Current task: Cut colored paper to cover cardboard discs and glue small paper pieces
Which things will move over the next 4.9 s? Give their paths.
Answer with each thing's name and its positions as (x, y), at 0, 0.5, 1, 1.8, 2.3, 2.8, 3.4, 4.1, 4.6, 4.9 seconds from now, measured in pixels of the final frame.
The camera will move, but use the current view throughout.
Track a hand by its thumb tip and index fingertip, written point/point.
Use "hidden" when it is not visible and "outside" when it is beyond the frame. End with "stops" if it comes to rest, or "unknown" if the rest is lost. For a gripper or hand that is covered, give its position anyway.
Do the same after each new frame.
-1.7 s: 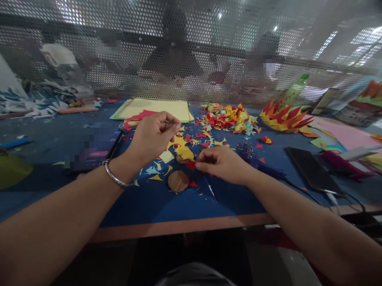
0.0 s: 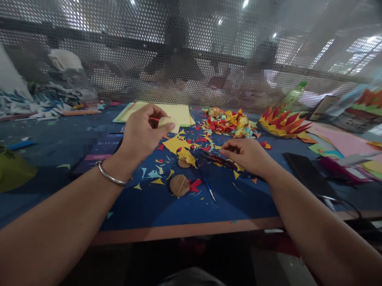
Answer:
pale yellow paper square: (169, 125) (189, 140) (191, 141) (193, 144) (193, 144) (193, 145) (193, 145) (194, 145) (195, 147) (196, 149)
small dark scissors: (218, 160) (213, 156) (216, 135) (208, 152) stops
left hand: (176, 128)/(169, 123) (195, 138)/(193, 140) (201, 146)/(195, 147) (203, 148)/(199, 151) (203, 148)/(200, 152) (203, 149)/(200, 152) (203, 149)/(201, 152) (204, 147)/(204, 152) (205, 150)/(204, 155) (205, 151)/(204, 158)
right hand: (219, 152)/(222, 156) (218, 160)/(220, 162) (216, 142)/(222, 144) (209, 152)/(211, 159) (209, 152)/(211, 160) (209, 152)/(211, 160) (209, 152)/(212, 161) stops

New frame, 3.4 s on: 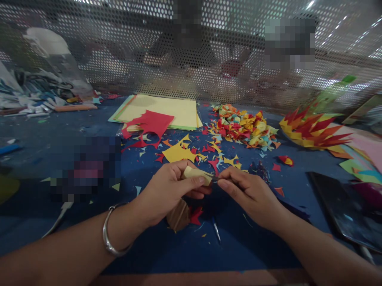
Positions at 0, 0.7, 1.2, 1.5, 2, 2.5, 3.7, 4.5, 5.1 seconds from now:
pale yellow paper square: (198, 175) (199, 176) (200, 179) (201, 180) (202, 182) (206, 184) (208, 191) (210, 196) (210, 198)
left hand: (211, 178)/(207, 179) (212, 177)/(211, 180) (213, 180)/(211, 184) (213, 182)/(211, 187) (214, 184)/(214, 190) (209, 181)/(215, 191) (213, 185)/(214, 197) (216, 190)/(216, 203) (214, 191)/(215, 203)

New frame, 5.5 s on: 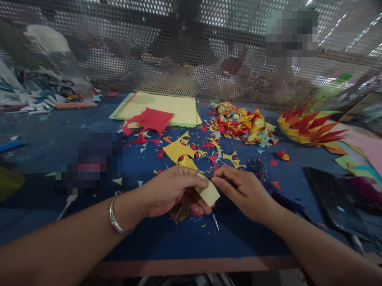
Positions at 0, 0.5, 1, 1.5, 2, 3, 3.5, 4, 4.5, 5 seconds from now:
pale yellow paper square: (208, 189) (203, 186) (174, 159) hidden hidden hidden hidden hidden hidden hidden
small dark scissors: (212, 175) (213, 173) (215, 166) (215, 173) (217, 176) (215, 175) (217, 180) (217, 180) (217, 180) hidden
thin pale yellow paper strip: hidden hidden hidden hidden hidden (202, 170) (207, 168) (206, 170) (204, 176) (212, 175)
left hand: (212, 184)/(211, 195) (208, 180)/(204, 192) (173, 148)/(173, 137) (188, 158)/(190, 152) (201, 165)/(202, 164) (189, 169)/(192, 172) (206, 169)/(202, 173) (198, 160)/(195, 160) (206, 172)/(212, 173) (209, 177)/(210, 177)
right hand: (213, 178)/(215, 188) (214, 175)/(217, 184) (217, 169)/(222, 175) (216, 177)/(221, 177) (222, 178)/(228, 178) (213, 174)/(213, 177) (211, 169)/(211, 168) (217, 163)/(219, 170) (213, 166)/(216, 172) (209, 171)/(216, 176)

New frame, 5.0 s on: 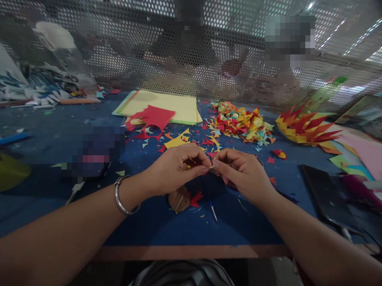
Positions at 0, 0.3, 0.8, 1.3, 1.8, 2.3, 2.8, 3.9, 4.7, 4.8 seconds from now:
left hand: (209, 169)/(210, 169) (213, 171)/(207, 168) (209, 173)/(204, 169) (216, 174)/(208, 168) (217, 176)/(208, 173) (214, 173)/(210, 174) (217, 174)/(208, 168) (216, 172)/(207, 168) (212, 175)/(207, 174) (211, 175)/(207, 174)

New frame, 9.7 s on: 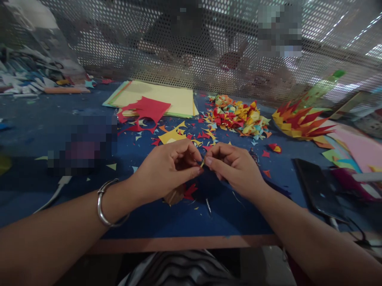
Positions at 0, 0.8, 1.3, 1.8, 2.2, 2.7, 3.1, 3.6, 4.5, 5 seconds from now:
thin pale yellow paper strip: (202, 164) (201, 164) (201, 160) (187, 142) (190, 144) (193, 148) (192, 148) (196, 156) (191, 171) (192, 171)
left hand: (204, 171)/(200, 164) (202, 171)/(196, 163) (199, 166)/(191, 156) (191, 147)/(188, 142) (195, 150)/(191, 145) (197, 155)/(192, 149) (197, 154)/(192, 147) (200, 160)/(196, 158) (207, 162)/(189, 170) (206, 166)/(196, 166)
right hand: (203, 159)/(208, 164) (203, 161)/(207, 167) (203, 158)/(206, 163) (216, 160)/(219, 164) (202, 179)/(207, 180) (211, 179)/(212, 180) (218, 177)/(221, 179) (220, 171)/(223, 173) (217, 176)/(218, 178) (217, 176)/(217, 176)

